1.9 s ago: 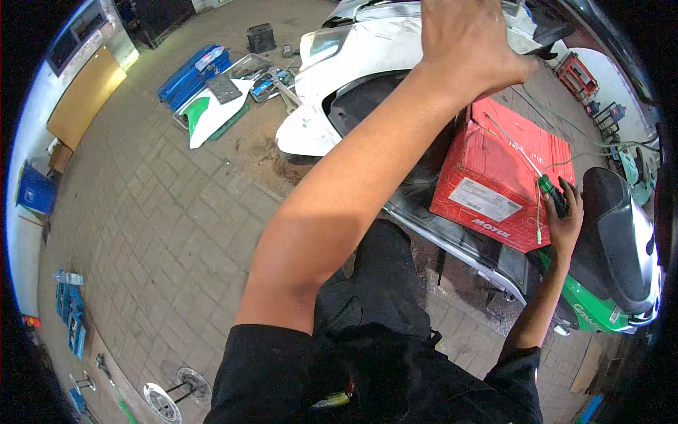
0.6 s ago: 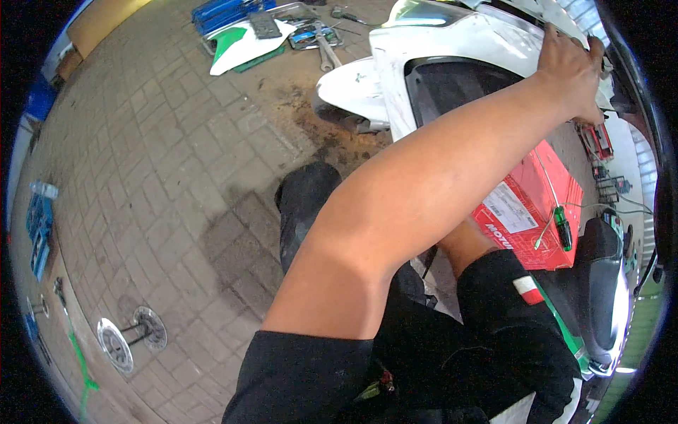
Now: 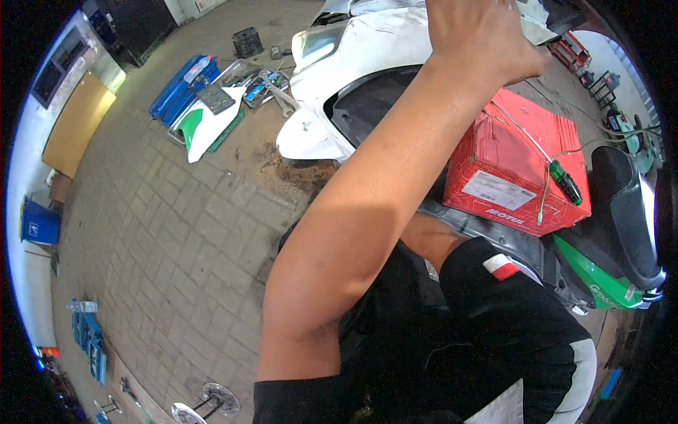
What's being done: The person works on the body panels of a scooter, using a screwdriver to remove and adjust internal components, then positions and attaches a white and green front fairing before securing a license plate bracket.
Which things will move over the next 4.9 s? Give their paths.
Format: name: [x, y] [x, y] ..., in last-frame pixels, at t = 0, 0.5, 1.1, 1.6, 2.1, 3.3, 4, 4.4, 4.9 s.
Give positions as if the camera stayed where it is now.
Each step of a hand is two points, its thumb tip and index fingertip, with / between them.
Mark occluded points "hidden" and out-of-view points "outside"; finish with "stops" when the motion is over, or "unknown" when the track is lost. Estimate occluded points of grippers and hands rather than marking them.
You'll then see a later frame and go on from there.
white scooter front fairing panel: [371, 48] [363, 54] [379, 32] [372, 44] [367, 33] [393, 54] [390, 39] [368, 57] [353, 67]
left hand: [535, 37]/outside [538, 47]/outside [374, 198]/[388, 195] [403, 196]/[409, 194] [398, 199]/[409, 192] [390, 196]/[395, 187] [410, 172]/[357, 149] [405, 168]/[346, 153] [378, 142]/[318, 130]
right hand: [365, 211]/[359, 204] [394, 247]/[390, 235] [404, 212]/[414, 174] [410, 208]/[423, 174] [408, 207]/[421, 173] [385, 191]/[402, 171] [366, 99]/[316, 42] [380, 82]/[333, 54] [395, 60]/[357, 39]

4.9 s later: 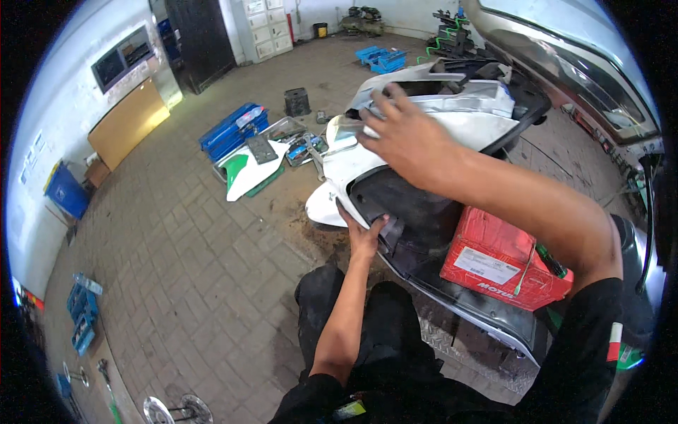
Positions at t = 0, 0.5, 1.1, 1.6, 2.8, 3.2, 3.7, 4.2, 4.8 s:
green and black screwdriver: [541, 249] [541, 249] [539, 244] [537, 240] [537, 240] [539, 230] [520, 177] [480, 152] [509, 165]
white scooter front fairing panel: [371, 154] [383, 147] [439, 127] [428, 123] hidden hidden [396, 94] [414, 118] [443, 135]
left hand: [386, 218]/[341, 201] [378, 218]/[337, 199] [427, 163]/[440, 99] [451, 146]/[429, 97] [423, 142]/[402, 73] [413, 140]/[386, 76] [426, 133]/[398, 72] [440, 150]/[395, 84] [457, 157]/[439, 103]
right hand: [398, 154]/[370, 134] [451, 140]/[433, 112] [458, 158]/[446, 123] [540, 284]/[556, 257] [550, 277]/[570, 253] [555, 267]/[572, 245] [532, 205]/[538, 197] [485, 169]/[487, 168] [505, 178]/[511, 169]

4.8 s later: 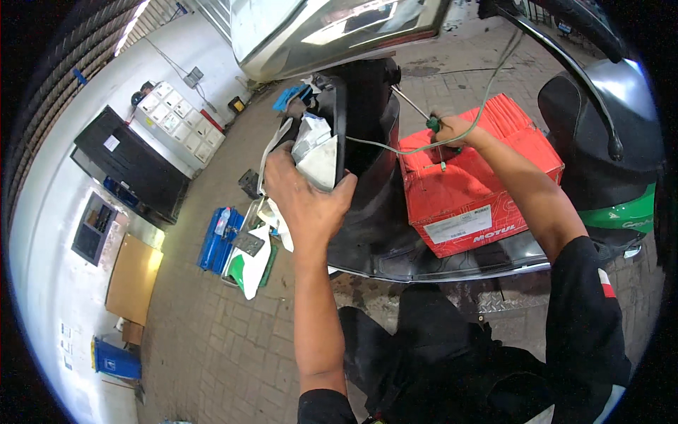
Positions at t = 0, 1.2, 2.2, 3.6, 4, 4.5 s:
green and black screwdriver: [429, 120] [493, 209] [429, 136] [411, 332] [424, 322] [427, 321]
white scooter front fairing panel: [315, 170] [291, 196] [281, 211] [277, 223] stops
left hand: [341, 175]/[292, 149] [346, 172]/[292, 146] [350, 170]/[294, 145] [347, 162]/[282, 134] stops
right hand: [430, 136]/[430, 123] [489, 202]/[475, 174] [427, 158]/[437, 147] [392, 272]/[392, 282] [394, 277]/[389, 270] [400, 273]/[396, 267]

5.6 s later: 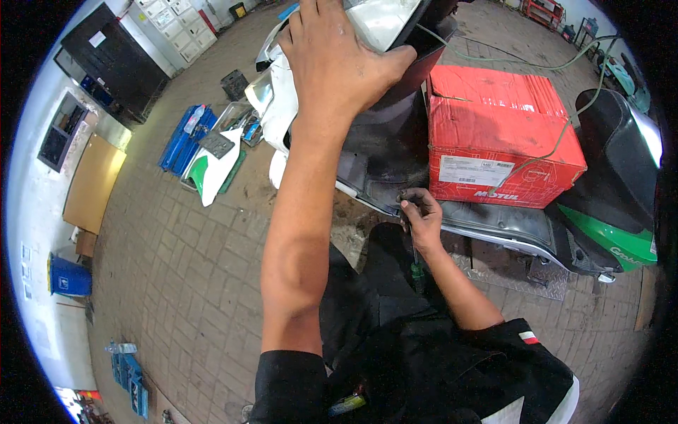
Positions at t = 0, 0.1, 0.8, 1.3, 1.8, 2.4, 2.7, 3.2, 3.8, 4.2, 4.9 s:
green and black screwdriver: [415, 263] [417, 262] [417, 243] [446, 244] [501, 134] [510, 89] [514, 81] [531, 56] [534, 47] [581, 67] [568, 75]
white scooter front fairing panel: [286, 90] [287, 89] [285, 85] [337, 30] [329, 35] [326, 33] [317, 32] [310, 33] [313, 27] stops
left hand: [398, 47]/outside [397, 47]/outside [392, 54]/outside [364, 51]/[323, 1] [370, 48]/outside [362, 62]/[328, 2] [351, 62]/outside [346, 61]/outside [352, 60]/outside [354, 59]/[315, 2] [361, 59]/outside
right hand: [404, 201]/[405, 196] [405, 201]/[406, 196] [414, 248]/[415, 236] [440, 249]/[439, 224] [516, 153]/[507, 131] [533, 117]/[523, 90] [536, 103]/[529, 88] [550, 68]/[543, 54] [550, 44]/[548, 33] [542, 57]/[539, 51] [522, 66]/[517, 64]

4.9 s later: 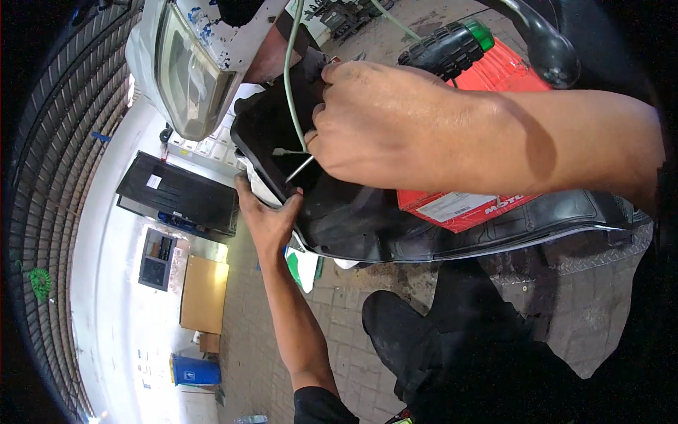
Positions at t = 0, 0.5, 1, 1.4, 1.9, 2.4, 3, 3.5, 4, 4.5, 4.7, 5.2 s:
green and black screwdriver: [418, 66] [319, 134] [321, 149] [431, 262] [484, 322] [425, 107] [380, 89] [348, 83] [338, 72] [352, 82] [340, 84] [354, 84]
white scooter front fairing panel: [262, 191] [271, 178] [272, 183] [266, 197] [270, 185] [269, 187] [266, 188] [264, 191] [265, 189] [264, 192] stops
left hand: [299, 191]/[252, 164] [298, 182]/[260, 164] [301, 188]/[255, 167] [297, 200]/[248, 176] [302, 190]/[255, 169] [299, 189]/[251, 174] [295, 189]/[255, 170] [297, 188]/[246, 168] [296, 191]/[248, 170] [290, 193]/[245, 174] [288, 194]/[248, 175] [290, 193]/[242, 174]
right hand: [353, 136]/[353, 135] [346, 117]/[347, 116] [339, 138]/[347, 129] [442, 274]/[445, 290] [506, 349]/[500, 308] [471, 86]/[478, 42] [414, 54]/[414, 25] [416, 29]/[390, 5] [426, 2]/outside [424, 17]/outside stops

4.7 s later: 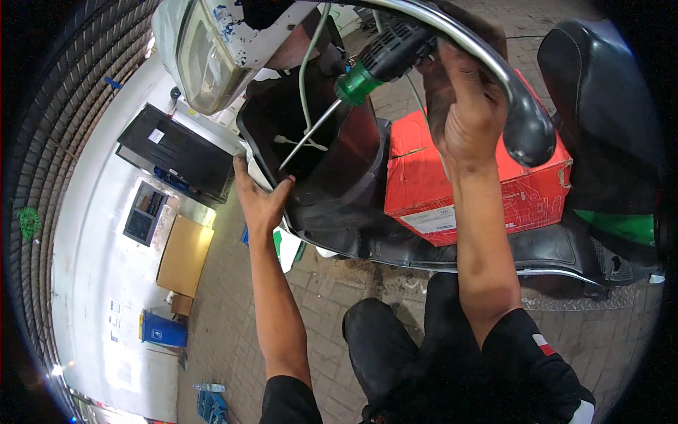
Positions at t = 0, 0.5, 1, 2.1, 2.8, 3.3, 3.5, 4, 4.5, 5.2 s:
green and black screwdriver: [350, 92] [363, 94] [343, 92] [353, 94] [351, 107] [365, 109] [364, 111] [377, 114] [374, 116] [359, 123]
right hand: [454, 47]/[468, 22] [451, 45]/[464, 22] [434, 47]/[451, 19] [434, 17]/[460, 16] [449, 63]/[459, 35] [439, 74]/[458, 50] [465, 74]/[476, 40] [470, 97]/[482, 44] [458, 115]/[487, 71] [448, 123]/[491, 76]

